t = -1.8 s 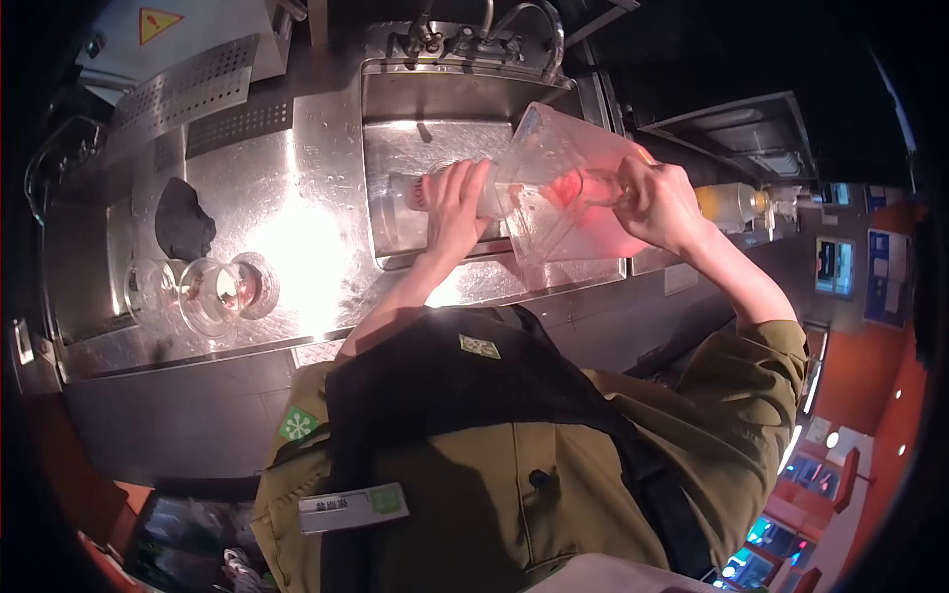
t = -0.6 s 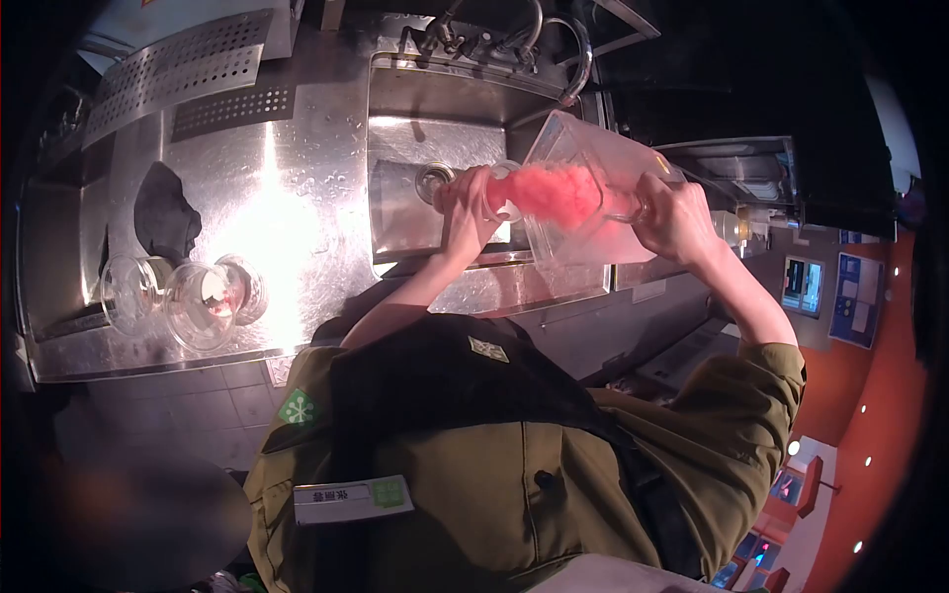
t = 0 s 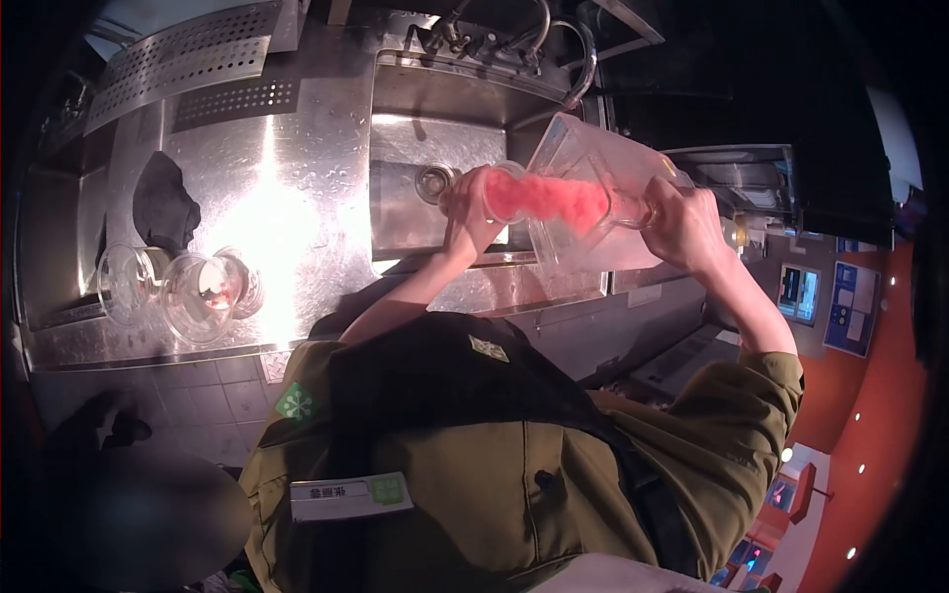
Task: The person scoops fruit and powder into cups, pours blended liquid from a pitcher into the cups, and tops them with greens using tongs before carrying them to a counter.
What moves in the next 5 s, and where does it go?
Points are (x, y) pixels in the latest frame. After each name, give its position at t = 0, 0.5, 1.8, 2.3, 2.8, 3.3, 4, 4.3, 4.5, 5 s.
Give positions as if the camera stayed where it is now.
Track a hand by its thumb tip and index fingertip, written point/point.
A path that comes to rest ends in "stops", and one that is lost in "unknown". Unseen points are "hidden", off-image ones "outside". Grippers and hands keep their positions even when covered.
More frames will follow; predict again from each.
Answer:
clear plastic cup for pink slush: (486, 194) (490, 195) (442, 186) (373, 233) (419, 275) (351, 570) outside outside hidden hidden
clear blender pitcher with pink slush: (596, 197) (604, 196) (586, 203) (445, 136) (472, 177) stops
left hand: (516, 214)/(485, 168) (519, 214)/(491, 167) (486, 209)/(430, 153) (423, 237)/(316, 217) (456, 276)/(357, 265) (385, 552)/outside outside outside outside unknown
right hand: (655, 207)/(654, 200) (653, 209)/(655, 199) (636, 216)/(633, 205) (478, 164)/(469, 162) (533, 79)/(544, 62) (613, 160)/(610, 150) (235, 559)/(219, 553) (223, 578)/(212, 576) (215, 543)/(202, 539) (89, 441)/(78, 418)

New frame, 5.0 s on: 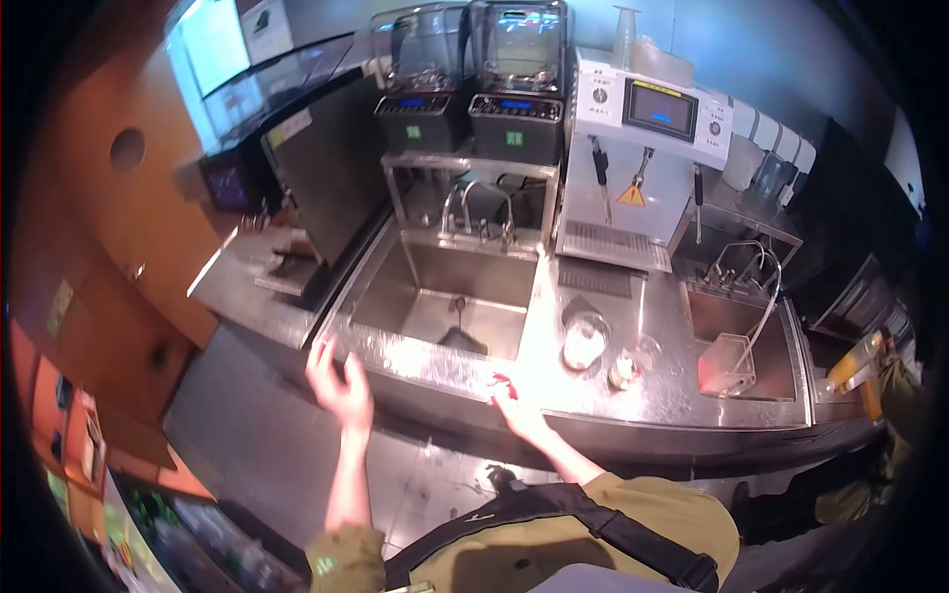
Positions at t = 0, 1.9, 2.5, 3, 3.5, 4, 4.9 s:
clear blender pitcher with green smoothie: hidden hidden (458, 278) (590, 419) (647, 487) (648, 457) (500, 305)
black square pitcher lid: hidden hidden (411, 209) (464, 352) stops
clear plastic cup for green smoothie: (584, 339) (584, 339) (584, 339) (584, 339) (589, 339) (560, 329) (486, 330)

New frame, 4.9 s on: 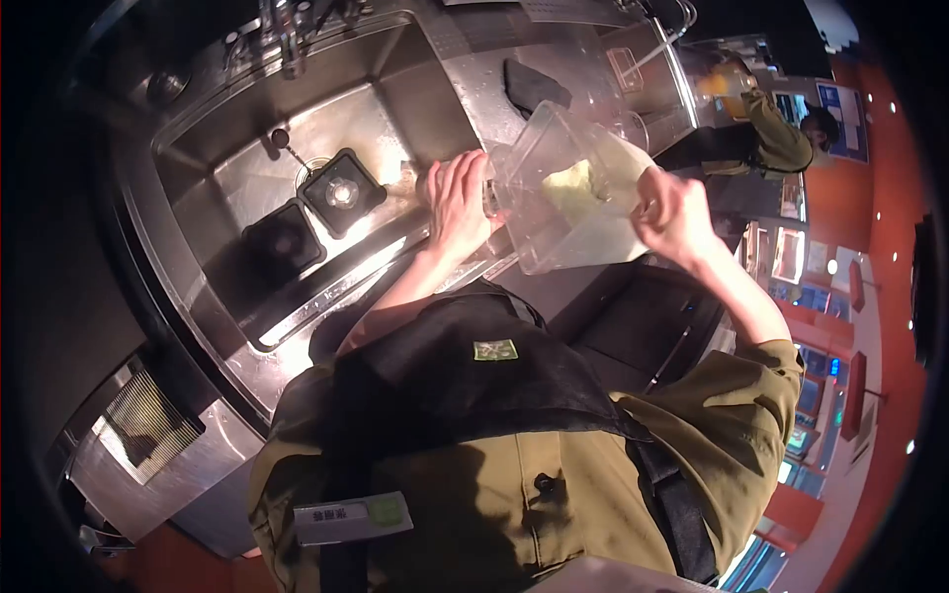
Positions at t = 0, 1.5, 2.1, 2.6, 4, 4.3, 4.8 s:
clear blender pitcher with green smoothie: (575, 190) (571, 143) (591, 139) (629, 159) (572, 150) (605, 174) (656, 256)
clear plastic cup for green smoothie: (463, 187) (464, 160) (468, 151) (499, 126) (416, 139) (451, 92) (526, 77)
left hand: (506, 214)/(481, 153) (498, 181)/(440, 132) (495, 176)/(437, 126) (531, 170)/(474, 92) (435, 203)/(424, 79) (494, 145)/(440, 55) (550, 111)/(517, 54)
right hand: (643, 208)/(646, 194) (657, 158)/(659, 147) (664, 158)/(674, 135) (684, 219)/(689, 202) (637, 195)/(648, 189) (650, 240)/(660, 231) (668, 320)/(679, 312)

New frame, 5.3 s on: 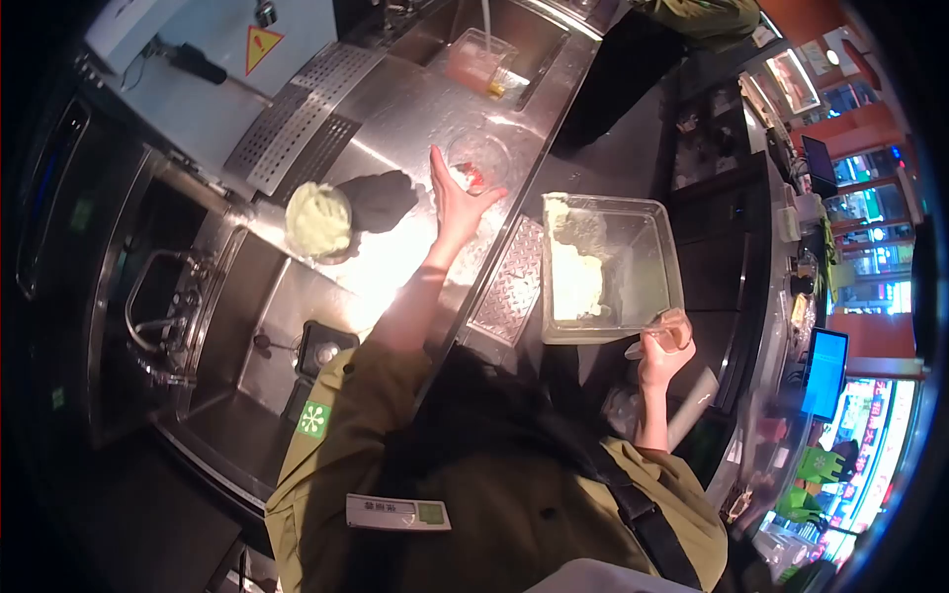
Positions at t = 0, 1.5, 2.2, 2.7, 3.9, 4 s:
clear blender pitcher with green smoothie: (608, 270) (299, 394) (287, 396) (264, 406) (281, 392) (287, 394)
clear plastic cup for green smoothie: (472, 166) (338, 349) (318, 350) (328, 346) (317, 358) (322, 355)
left hand: (501, 191)/(436, 150) (368, 357)/(305, 346) (345, 359)/(277, 360) (350, 353)/(290, 343) (347, 373)/(271, 366) (351, 371)/(276, 362)
right hand: (644, 330)/(657, 318) (346, 363)/(324, 353) (328, 364)/(312, 361) (286, 379)/(266, 376) (325, 382)/(288, 378) (339, 383)/(304, 377)

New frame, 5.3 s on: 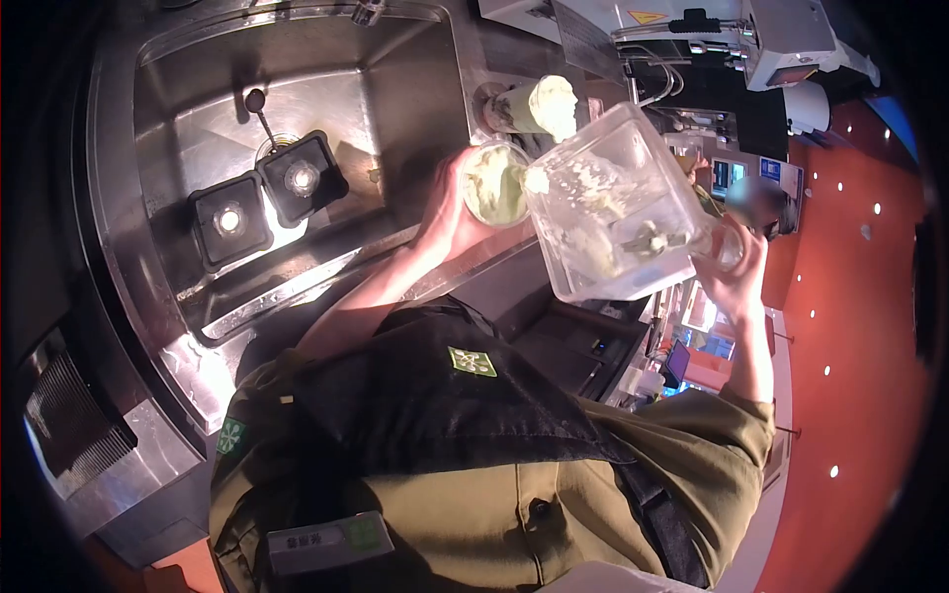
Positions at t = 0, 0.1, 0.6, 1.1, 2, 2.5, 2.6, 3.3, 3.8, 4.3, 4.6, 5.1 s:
clear blender pitcher with green smoothie: (615, 205) (618, 217) (581, 213) (360, 90) (366, 84) stops
clear plastic cup for green smoothie: (489, 184) (485, 185) (382, 191) (187, 286) (193, 303) (215, 321) (204, 310) (212, 306) (224, 354) (220, 352) (228, 341) (238, 310)
long dark metal spoon: (264, 120) (264, 120) (264, 120) (264, 120) (252, 122) (235, 136) (230, 142) (282, 96) (358, 46) (363, 77) (364, 94) (468, 104)
left hand: (506, 218)/(473, 149) (493, 212)/(461, 148) (415, 226)/(345, 162) (247, 290)/(127, 290) (256, 294)/(141, 324) (275, 325)/(168, 353) (271, 305)/(145, 326) (272, 303)/(148, 336) (295, 345)/(156, 375) (288, 350)/(159, 366) (295, 346)/(164, 348) (300, 311)/(164, 310)
right hand: (696, 251)/(711, 237) (694, 262)/(711, 244) (644, 259)/(659, 246) (427, 114)/(417, 117) (258, 130)/(262, 131) (226, 141)/(227, 134) (227, 141)/(228, 135) (312, 46)/(331, 16) (360, 43)/(367, 23) (364, 86)/(350, 78) (352, 90)/(339, 98) outside

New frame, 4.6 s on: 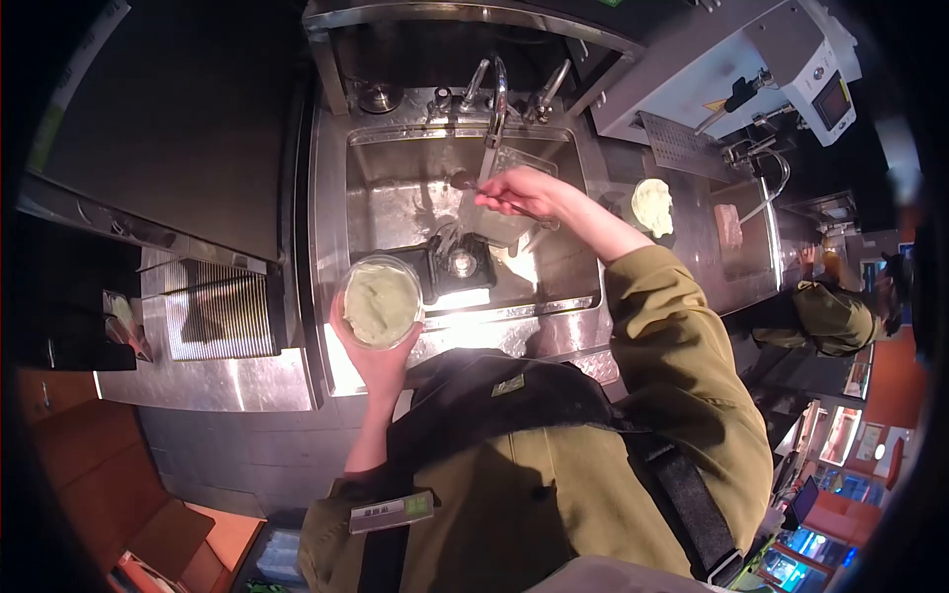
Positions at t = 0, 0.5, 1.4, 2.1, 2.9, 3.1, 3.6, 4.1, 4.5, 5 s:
clear plastic cup for green smoothie: (381, 302) (394, 288) (590, 261) (623, 252) (615, 259) (600, 258) (600, 250) (594, 252) (604, 249) (619, 235)
long dark metal spoon: (501, 194) (586, 205) (687, 227) (710, 230) (716, 238) (711, 235) (700, 264) (708, 230) stops
left hand: (420, 322)/(342, 291) (430, 304)/(352, 270) (605, 289)/(562, 235) (640, 283)/(598, 232) (629, 288)/(601, 239) (612, 288)/(582, 241) (618, 276)/(584, 229) (609, 277)/(578, 229) (617, 277)/(586, 226) (632, 264)/(602, 214)
right hand: (491, 191)/(483, 195) (502, 126)/(505, 119) (678, 222)/(674, 217) (699, 234)/(700, 223) (704, 243)/(704, 230) (700, 245)/(701, 230) (693, 266)/(684, 260) (703, 228)/(694, 226) (702, 225)/(698, 216) (700, 232)/(701, 221)

